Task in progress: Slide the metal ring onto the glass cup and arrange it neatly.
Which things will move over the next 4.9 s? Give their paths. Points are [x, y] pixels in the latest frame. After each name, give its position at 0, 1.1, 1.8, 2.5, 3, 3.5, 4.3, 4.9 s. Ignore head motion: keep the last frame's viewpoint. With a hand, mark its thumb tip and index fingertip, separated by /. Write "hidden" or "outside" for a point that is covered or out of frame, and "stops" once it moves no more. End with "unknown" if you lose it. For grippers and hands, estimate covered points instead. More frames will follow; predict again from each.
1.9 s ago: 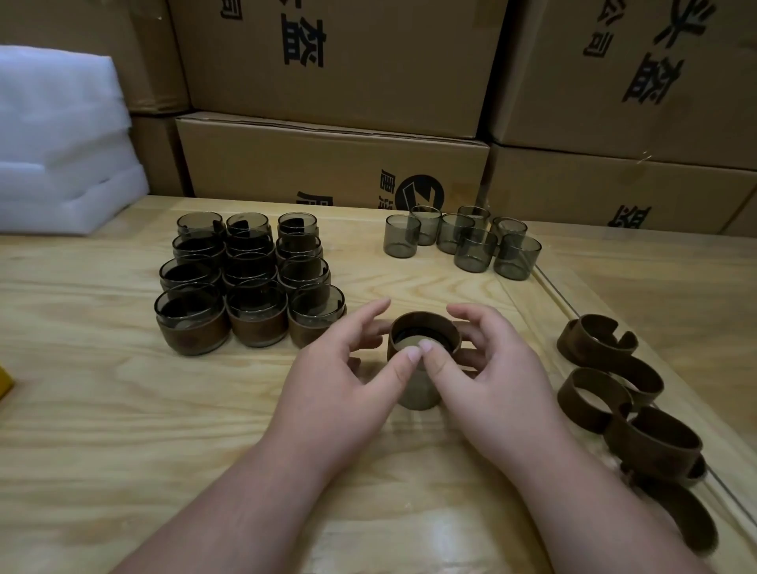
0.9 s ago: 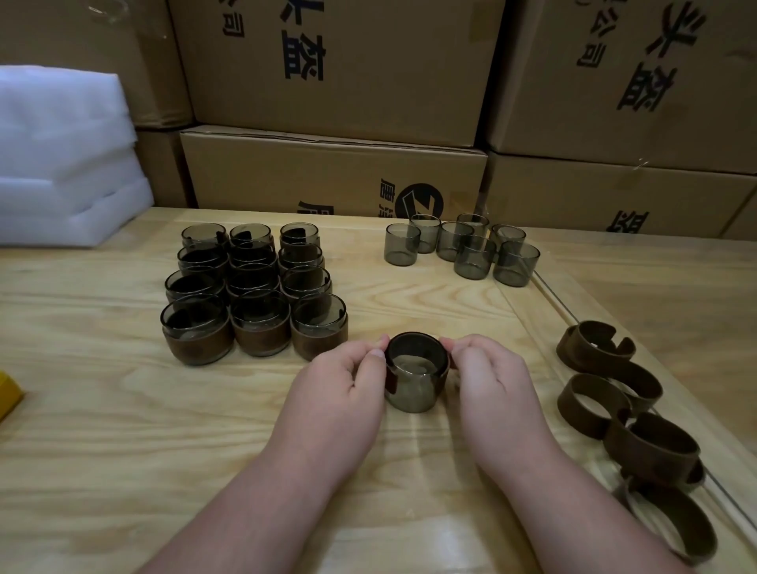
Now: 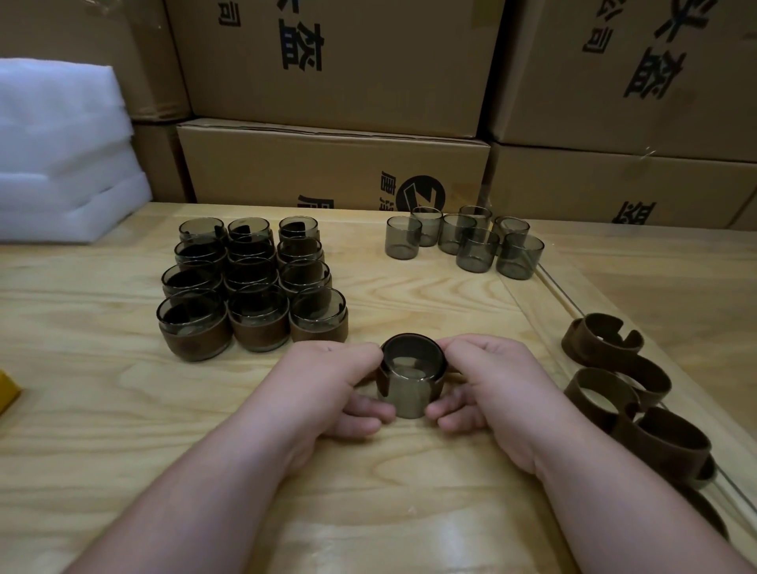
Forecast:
smoked glass cup: [412, 376] [402, 349] [395, 371] [199, 375] [189, 368] stops
brown split metal ring: [412, 368] [402, 333] [394, 383] [200, 387] [191, 381] stops
left hand: [384, 356]/[395, 365] [389, 350]/[386, 322] [422, 402]/[402, 339] [222, 390]/[173, 345] [209, 381]/[152, 334] unknown
right hand: [434, 348]/[415, 345] [419, 352]/[424, 329] [435, 385]/[417, 336] [435, 374]/[417, 359] [426, 373]/[411, 362] unknown

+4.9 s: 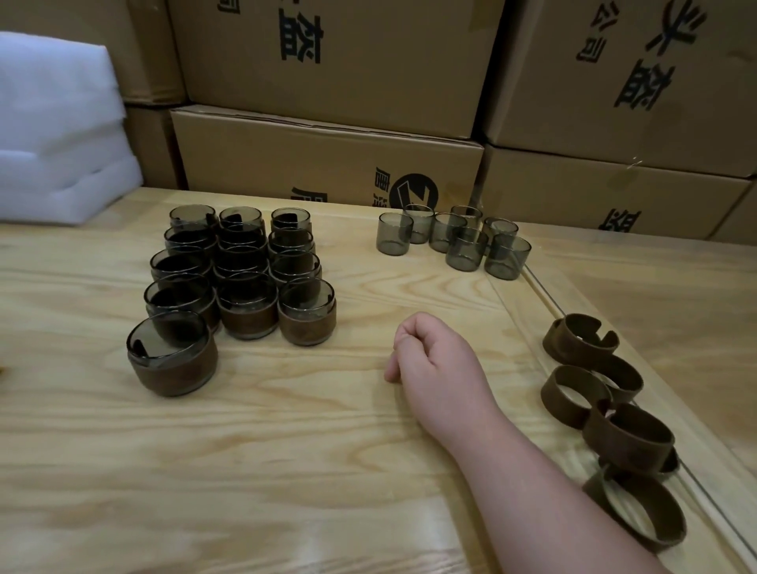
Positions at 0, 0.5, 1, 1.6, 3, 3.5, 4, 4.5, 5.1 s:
smoked glass cup: [394, 233] [394, 233] [394, 233] [394, 233] [405, 257] [417, 334] [392, 326] [398, 326] [387, 321]

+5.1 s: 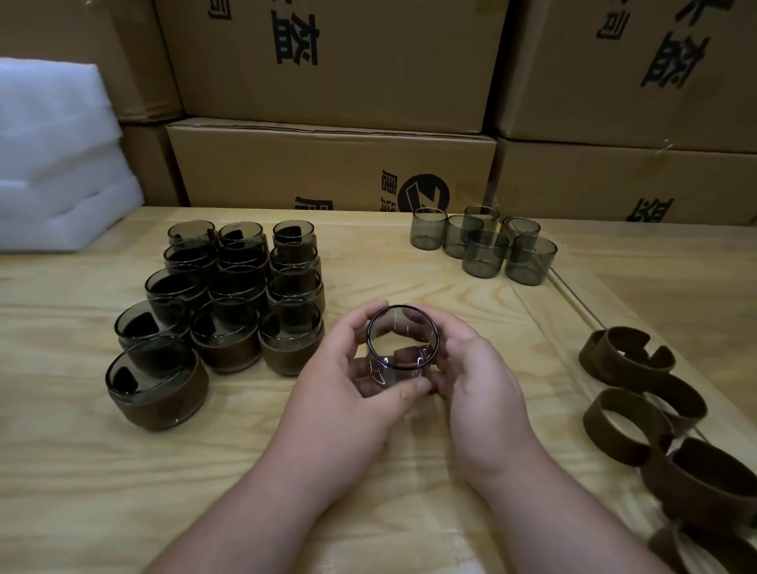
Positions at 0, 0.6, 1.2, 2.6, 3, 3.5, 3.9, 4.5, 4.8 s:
smoked glass cup: [402, 347] [399, 349] [408, 368] [391, 346] [404, 352] [415, 370] [422, 370] [427, 398] [434, 400]
left hand: [426, 395]/[399, 310] [406, 393]/[416, 313] [429, 410]/[426, 318] [421, 382]/[412, 313] [427, 395]/[409, 306] [422, 409]/[434, 318] [413, 401]/[446, 321] [427, 434]/[478, 358] [444, 441]/[480, 347]
right hand: [444, 338]/[397, 313] [376, 370]/[390, 320] [413, 318]/[414, 344] [426, 325]/[398, 308] [441, 315]/[408, 316] [420, 315]/[425, 303] [377, 362]/[421, 306] [453, 311]/[432, 357] [484, 312]/[452, 343]

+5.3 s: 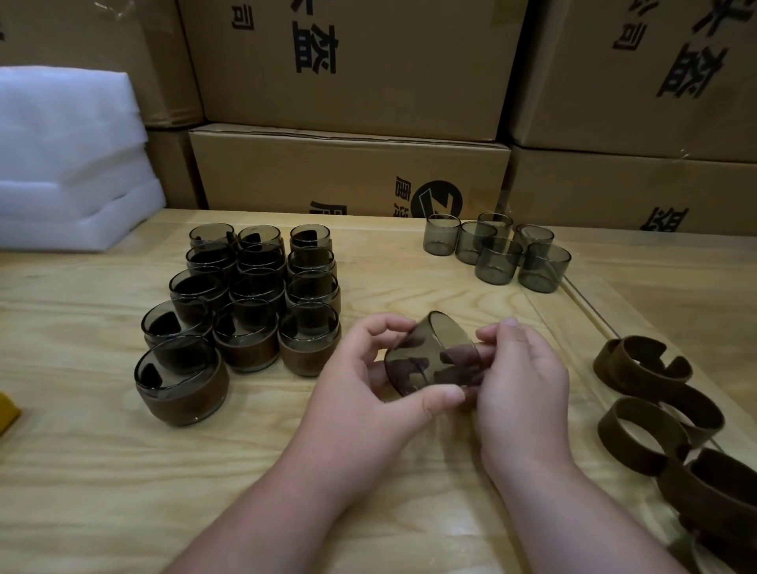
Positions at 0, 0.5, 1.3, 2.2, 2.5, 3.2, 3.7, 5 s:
smoked glass cup: [432, 357] [418, 353] [405, 344] [419, 370] [406, 372] [389, 349] [421, 360] [429, 384]
left hand: [458, 406]/[425, 331] [452, 395]/[419, 326] [441, 371]/[395, 319] [445, 395]/[447, 320] [442, 390]/[433, 320] [433, 354]/[442, 327] [441, 398]/[425, 318] [440, 403]/[443, 330]
right hand: [509, 321]/[478, 335] [465, 328]/[429, 303] [468, 330]/[423, 334] [432, 341]/[415, 314] [429, 327]/[383, 350] [414, 333]/[376, 328] [410, 338]/[390, 331] [429, 315]/[415, 332]

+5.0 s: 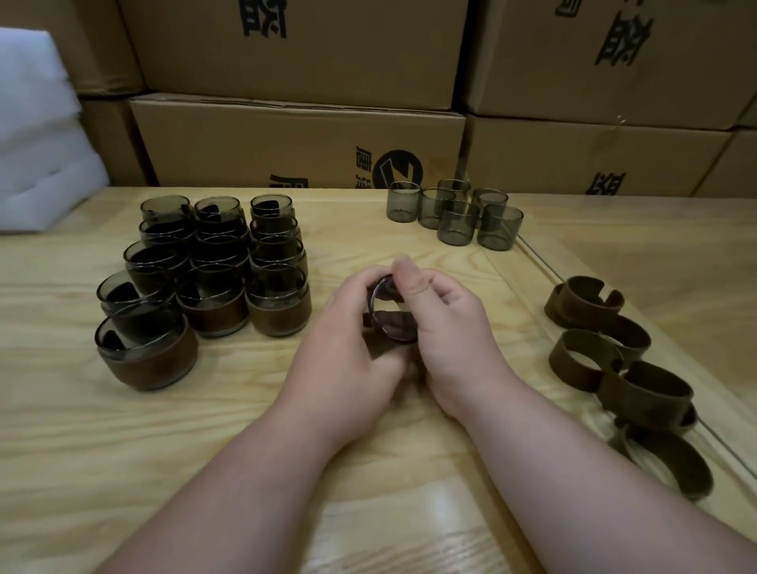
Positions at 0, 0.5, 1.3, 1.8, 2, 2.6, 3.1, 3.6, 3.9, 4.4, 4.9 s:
smoked glass cup: [394, 311] [371, 302] [394, 305] stops
brown split metal ring: [588, 303] [588, 303] [581, 217] [440, 264] [419, 286] [400, 279] [375, 280] [369, 274] [377, 275] [383, 276] [393, 282]
left hand: [407, 345]/[407, 275] [404, 328]/[376, 282] [409, 308]/[378, 273] [425, 332]/[384, 260] [380, 336]/[384, 265] [389, 296]/[381, 255] [374, 294]/[360, 254] [380, 296]/[352, 260] [387, 305]/[358, 269] [400, 302]/[365, 257] [406, 313]/[373, 275]
right hand: [392, 259]/[380, 281] [443, 241]/[441, 238] [576, 226]/[563, 211] [398, 257]/[448, 285] [393, 294]/[418, 269] [396, 296]/[410, 238] [386, 303]/[400, 256] [392, 299]/[392, 259] [391, 309]/[396, 258] [396, 317]/[402, 258] [396, 315]/[405, 254]

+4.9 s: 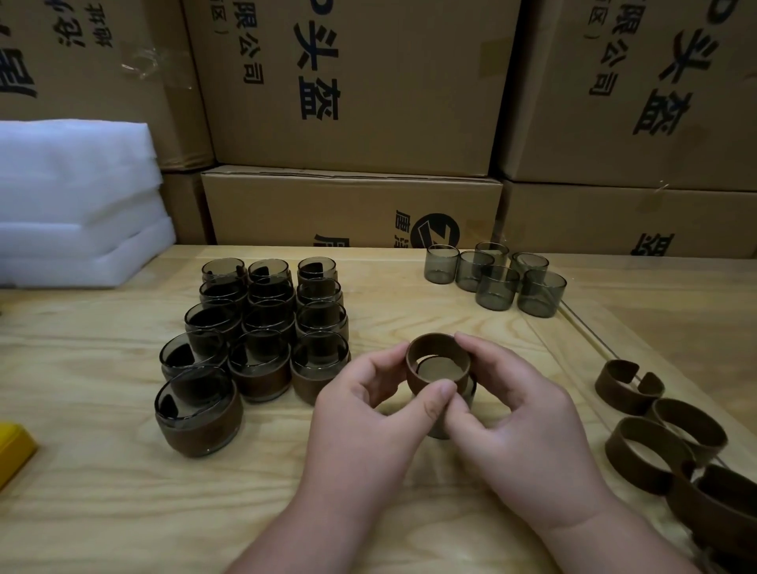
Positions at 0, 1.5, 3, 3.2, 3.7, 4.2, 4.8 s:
smoked glass cup: [445, 402] [437, 409] [427, 373] [427, 377] [424, 374] [352, 408] [321, 422]
brown split metal ring: [438, 363] [437, 384] [423, 362] [423, 366] [430, 378] [364, 414] [320, 438]
left hand: [450, 396]/[416, 352] [396, 373]/[412, 374] [431, 383]/[405, 336] [427, 384]/[406, 337] [421, 390]/[417, 355] unknown
right hand: [440, 398]/[450, 336] [471, 373]/[458, 364] [449, 361]/[443, 337] [447, 366]/[444, 342] [437, 393]/[446, 342] unknown

